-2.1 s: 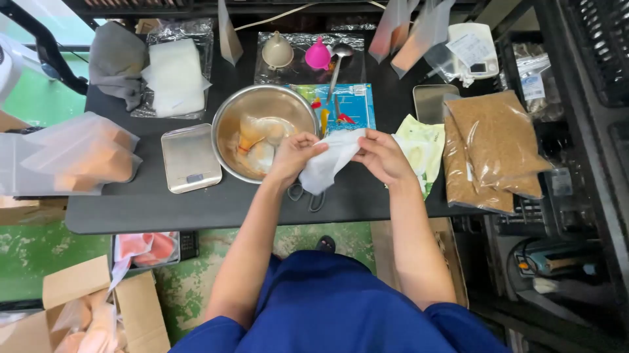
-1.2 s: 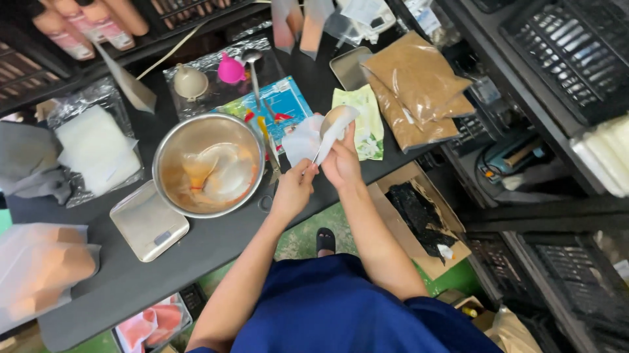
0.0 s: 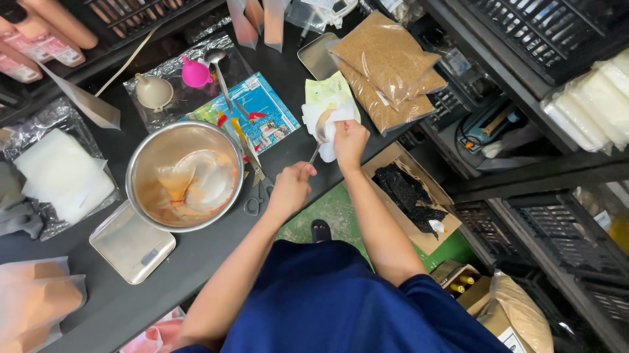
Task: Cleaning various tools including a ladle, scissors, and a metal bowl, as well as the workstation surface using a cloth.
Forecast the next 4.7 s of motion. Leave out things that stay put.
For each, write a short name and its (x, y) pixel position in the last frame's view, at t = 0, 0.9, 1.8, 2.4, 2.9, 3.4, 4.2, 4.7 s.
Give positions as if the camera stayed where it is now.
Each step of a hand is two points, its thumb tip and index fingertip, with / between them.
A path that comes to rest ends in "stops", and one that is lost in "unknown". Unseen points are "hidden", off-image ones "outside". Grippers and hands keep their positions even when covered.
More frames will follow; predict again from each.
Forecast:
white wet wipe: (336, 129) (363, 118) (345, 116) (309, 140) (325, 158) (317, 135) (316, 113) (345, 105)
metal spoon: (318, 145) (309, 154) (310, 154) (292, 149) (295, 159) (293, 147) (307, 147) (309, 146)
left hand: (306, 168)/(315, 175) (294, 187)/(304, 185) (285, 170)/(291, 181) (278, 155)/(279, 167) (277, 167)/(276, 178) (273, 163)/(276, 174) (295, 173)/(305, 182) (296, 179)/(307, 188)
right hand: (341, 122)/(339, 129) (368, 108)/(369, 120) (354, 112)/(334, 103) (313, 132)/(301, 131) (312, 152)/(316, 153) (310, 125)/(316, 129) (320, 106)/(311, 99) (348, 103)/(353, 91)

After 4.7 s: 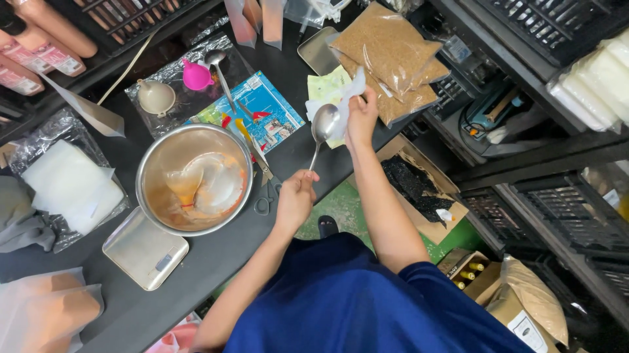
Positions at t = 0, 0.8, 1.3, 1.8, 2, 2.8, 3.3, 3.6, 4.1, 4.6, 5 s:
white wet wipe: (351, 98) (353, 93) (334, 126) (365, 99) (323, 110) (323, 111) (313, 130) (319, 122) (299, 129) (311, 132) (307, 170)
metal spoon: (319, 141) (317, 139) (317, 138) (304, 131) (315, 147) (302, 142) (308, 118) (316, 110) (310, 100) (312, 110) (290, 133)
left hand: (307, 175)/(319, 184) (306, 171)/(317, 180) (305, 167)/(311, 176) (294, 162)/(291, 161) (306, 170)/(303, 167) (292, 167)/(294, 164) (302, 155)/(298, 150) (307, 160)/(317, 175) (302, 154)/(309, 169) (278, 140)/(287, 163) (290, 116)/(301, 119)
right hand: (353, 96)/(359, 84) (362, 87)/(360, 84) (335, 110)/(334, 111) (368, 92)/(365, 81) (323, 102)/(316, 92) (321, 102)/(324, 79) (312, 119)/(300, 114) (319, 106)/(304, 110) (305, 127)/(300, 127) (310, 135)/(308, 137) (310, 172)/(304, 169)

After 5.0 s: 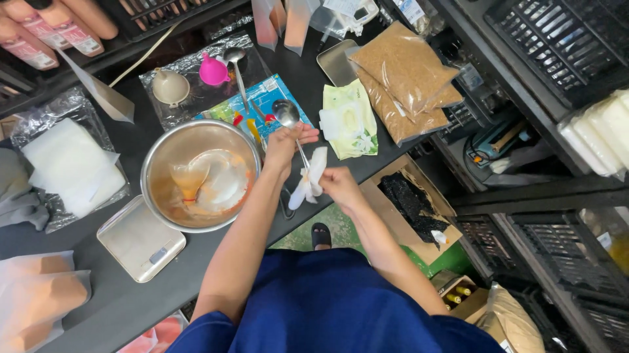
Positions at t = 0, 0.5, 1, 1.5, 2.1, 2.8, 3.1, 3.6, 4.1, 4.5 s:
white wet wipe: (310, 178) (331, 188) (336, 172) (320, 105) (256, 126) (270, 135) (265, 146) (262, 140) (248, 145) (236, 134)
metal spoon: (297, 139) (273, 119) (264, 102) (266, 86) stops
cut plastic bottle funnel: (190, 180) (190, 180) (190, 180) (190, 180) (196, 177) (228, 143) (242, 141) (244, 145) (235, 141) (229, 131)
left hand: (300, 124)/(310, 128) (276, 111)/(278, 108) (267, 97)/(262, 98) (270, 82)/(295, 105) (186, 169)/(177, 170) (232, 164)/(206, 124) (216, 151)/(201, 137) (215, 126)/(233, 128) (203, 122)/(221, 122) (199, 116)/(215, 114)
right hand: (313, 180)/(306, 177) (335, 189)/(334, 191) (343, 174)/(338, 173) (329, 101)/(322, 92) (275, 113)/(249, 107) (262, 145)/(265, 114) (253, 140)/(256, 122) (265, 141)/(262, 141) (243, 142)/(251, 142) (246, 139)/(230, 133)

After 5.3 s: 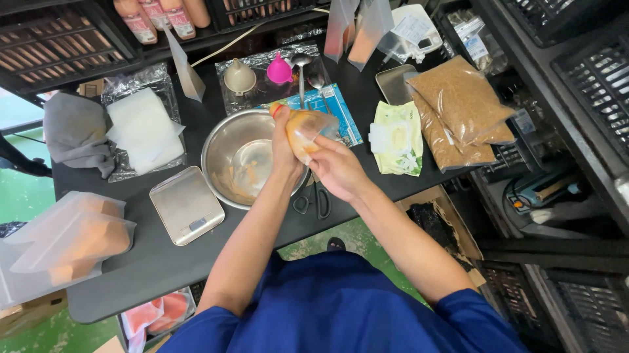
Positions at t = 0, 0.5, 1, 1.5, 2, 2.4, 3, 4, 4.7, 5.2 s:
white wet wipe: (306, 145) (324, 150) (346, 155) hidden hidden hidden hidden (380, 119) (388, 129) (392, 115)
cut plastic bottle funnel: (309, 130) (331, 135) (360, 132) (358, 132) (368, 120) (375, 124) (384, 124) (381, 111) (397, 110) (404, 114)
left hand: (288, 107)/(299, 110) (315, 103)/(327, 115) (358, 104)/(360, 111) (344, 103)/(349, 112) (355, 98)/(360, 103) (353, 100)/(356, 107) (362, 99)/(374, 112) (376, 95)/(380, 90) (410, 103)/(401, 99) (395, 114)/(394, 105)
right hand: (309, 153)/(300, 132) (328, 157)/(326, 154) (347, 152)/(349, 163) (364, 131)/(363, 127) (354, 131)/(352, 128) (379, 129)/(375, 123) (387, 126)/(380, 127) (378, 113)/(381, 99) (394, 107)/(390, 100) (387, 116)/(394, 104)

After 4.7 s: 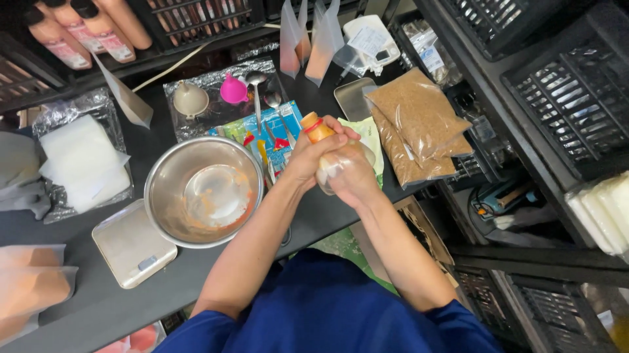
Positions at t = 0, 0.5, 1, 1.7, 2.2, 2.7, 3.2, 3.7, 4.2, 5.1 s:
white wet wipe: (327, 169) (335, 148) (346, 177) (325, 165) (328, 195) (337, 177) (331, 187) (331, 157) (336, 158) hidden
cut plastic bottle funnel: (334, 149) (346, 148) (351, 164) (334, 156) (332, 180) (346, 165) (335, 163) (300, 145) (298, 151) (294, 167)
left hand: (350, 139)/(341, 133) (339, 147)/(340, 134) (371, 158)/(365, 147) (328, 144)/(337, 131) (354, 193)/(353, 162) (366, 159)/(356, 142) (344, 151)/(349, 134) (278, 121)/(294, 126) (274, 128)/(290, 136) (273, 145)/(286, 155)
right hand: (331, 145)/(328, 138) (331, 149)/(337, 136) (340, 161)/(333, 163) (310, 150)/(312, 151) (339, 181)/(351, 164) (329, 161)/(329, 146) (335, 148)/(323, 140) (340, 164)/(339, 149) (336, 158)/(336, 157) (341, 156)/(345, 169)

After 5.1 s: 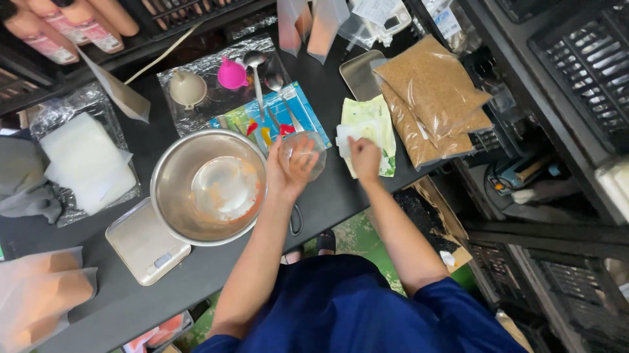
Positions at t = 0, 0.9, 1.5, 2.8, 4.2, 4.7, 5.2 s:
cut plastic bottle funnel: (301, 156) (351, 163) (343, 161) (341, 163) (336, 166) stops
light green wet wipe pack: (368, 132) (378, 136) (384, 133) (373, 144) (373, 143) (375, 146) (377, 150)
left hand: (277, 135)/(291, 144) (343, 146)/(347, 152) (335, 140)/(341, 145) (335, 144)/(341, 147) (332, 145)/(338, 150) (332, 146)/(335, 149) (336, 150)/(338, 152)
right hand: (348, 137)/(354, 151) (368, 153)/(367, 145) (367, 162)/(373, 160) (367, 153)/(370, 156) (362, 157)/(364, 160) (367, 157)/(368, 156) (360, 155)/(366, 156)

